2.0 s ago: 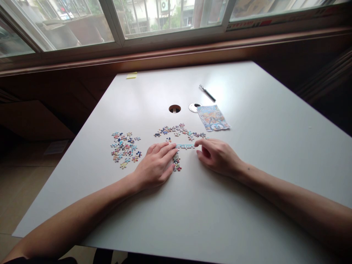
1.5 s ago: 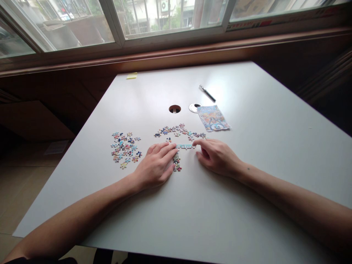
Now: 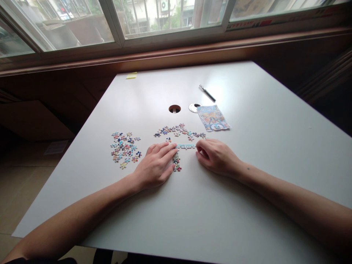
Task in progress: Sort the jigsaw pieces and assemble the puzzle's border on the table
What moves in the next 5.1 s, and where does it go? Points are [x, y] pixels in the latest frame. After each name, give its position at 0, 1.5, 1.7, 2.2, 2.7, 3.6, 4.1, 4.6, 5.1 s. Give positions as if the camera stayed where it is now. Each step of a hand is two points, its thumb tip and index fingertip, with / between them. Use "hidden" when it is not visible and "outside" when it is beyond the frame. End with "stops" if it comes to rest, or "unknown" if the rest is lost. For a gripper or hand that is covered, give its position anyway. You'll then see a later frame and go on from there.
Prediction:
right hand: [200, 153]/[200, 153] [199, 152]/[203, 155] [200, 153]/[203, 155] [200, 153]/[203, 155] [200, 153]/[203, 155] [200, 153]/[202, 156] [191, 135]/[197, 137] [194, 136]/[191, 135] [194, 137]/[191, 135]

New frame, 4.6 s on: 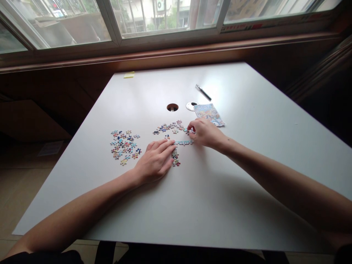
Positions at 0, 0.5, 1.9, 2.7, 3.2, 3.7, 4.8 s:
small multicolored jigsaw piece: [189, 133] [189, 133] [182, 174] [179, 174] [176, 171] stops
left hand: [172, 159]/[178, 148] [172, 159]/[178, 148] [167, 157]/[170, 159] [166, 157]/[171, 159] [173, 166]/[178, 160] [174, 167]/[178, 163] [173, 166]/[177, 156]
right hand: [191, 133]/[188, 132] [191, 134]/[188, 132] [189, 174]/[185, 174] [184, 173]/[182, 173] [182, 170]/[180, 169] [183, 169]/[182, 171] [189, 170]/[186, 172]

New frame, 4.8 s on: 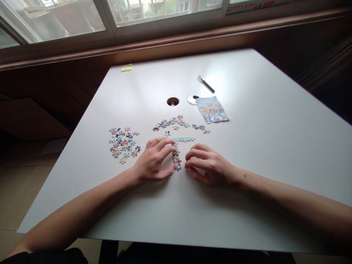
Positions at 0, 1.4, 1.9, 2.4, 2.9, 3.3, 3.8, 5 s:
blue patterned jigsaw piece: hidden hidden hidden [173, 120] [173, 119] [173, 114] [186, 159] [179, 171]
left hand: [174, 164]/[178, 153] [176, 165]/[178, 151] [175, 165]/[178, 151] [174, 164]/[178, 148] [174, 119]/[172, 119] [175, 116]/[176, 115] [185, 161]/[184, 156] [172, 175]/[178, 174]
right hand: [191, 168]/[187, 171] [190, 172]/[178, 168] [191, 171]/[179, 169] [191, 170]/[180, 167] [193, 170]/[195, 174] [194, 168]/[197, 171] [193, 159]/[192, 161] [184, 171]/[184, 171]

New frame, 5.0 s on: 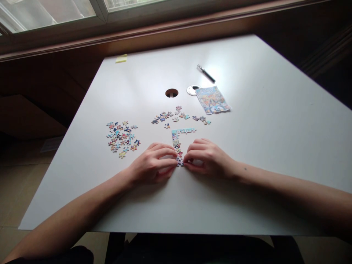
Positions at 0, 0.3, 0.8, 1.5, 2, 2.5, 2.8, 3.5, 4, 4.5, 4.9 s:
dark blue and orange jigsaw piece: [156, 120] [156, 120] [156, 120] [156, 120] [156, 120] [156, 120] [156, 120] [156, 120] [159, 116] [164, 130] [183, 165]
left hand: [172, 167]/[180, 166] [172, 167]/[180, 166] [172, 168]/[180, 166] [167, 165]/[177, 164] [169, 167]/[182, 164] [169, 167]/[182, 165] [169, 168]/[183, 164] [170, 164]/[179, 161] [163, 116]/[159, 119] [161, 133]/[165, 133] [180, 166]/[184, 164]
right hand: [185, 163]/[186, 164] [187, 162]/[187, 164] [189, 165]/[186, 166] [191, 166]/[185, 164] [190, 165]/[184, 163] [192, 165]/[184, 164] [193, 164]/[185, 164] [193, 163]/[192, 165] [197, 158]/[210, 160] [196, 156]/[209, 158] [191, 165]/[190, 161]

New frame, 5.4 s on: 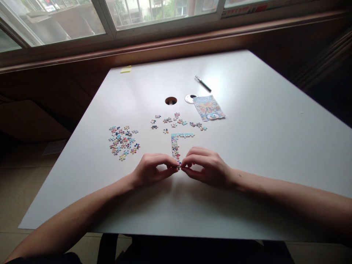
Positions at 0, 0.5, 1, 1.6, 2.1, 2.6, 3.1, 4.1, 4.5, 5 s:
small bunch of colorful jigsaw pieces: [199, 125] [199, 125] [199, 125] [199, 125] [199, 125] [199, 125] [199, 125] [199, 125] [196, 125] [193, 121]
left hand: [178, 170]/[180, 167] [177, 172]/[180, 168] [169, 168]/[177, 164] [170, 172]/[179, 169] [171, 172]/[179, 168] [169, 174]/[179, 170] [169, 174]/[182, 169] [171, 172]/[181, 168] [165, 145]/[170, 134] [165, 127]/[164, 119]
right hand: [185, 167]/[182, 168] [186, 167]/[181, 165] [184, 171]/[182, 169] [183, 171]/[180, 168] [183, 171]/[180, 168] [185, 168]/[182, 168] [186, 169]/[179, 170] [188, 167]/[177, 166] [203, 133]/[196, 129] [200, 133]/[191, 127]

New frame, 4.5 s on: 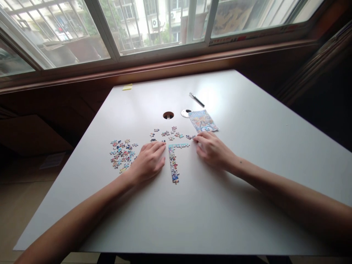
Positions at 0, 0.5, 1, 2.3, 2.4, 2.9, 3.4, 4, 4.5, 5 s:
dark navy jigsaw piece: [153, 139] [157, 138] [162, 136] stops
small bunch of colorful jigsaw pieces: [192, 138] [188, 135] [185, 135] stops
left hand: [164, 157]/[168, 147] [163, 140]/[162, 132] [167, 150]/[169, 143] [177, 177]/[176, 151] [177, 177]/[176, 151] [177, 176]/[178, 153] [176, 176]/[177, 154] [160, 140]/[164, 139] [155, 131]/[159, 132] [158, 143]/[161, 136]
right hand: [198, 145]/[192, 142] [196, 146]/[187, 140] [197, 148]/[189, 143] [196, 167]/[186, 146] [196, 167]/[186, 147] unknown

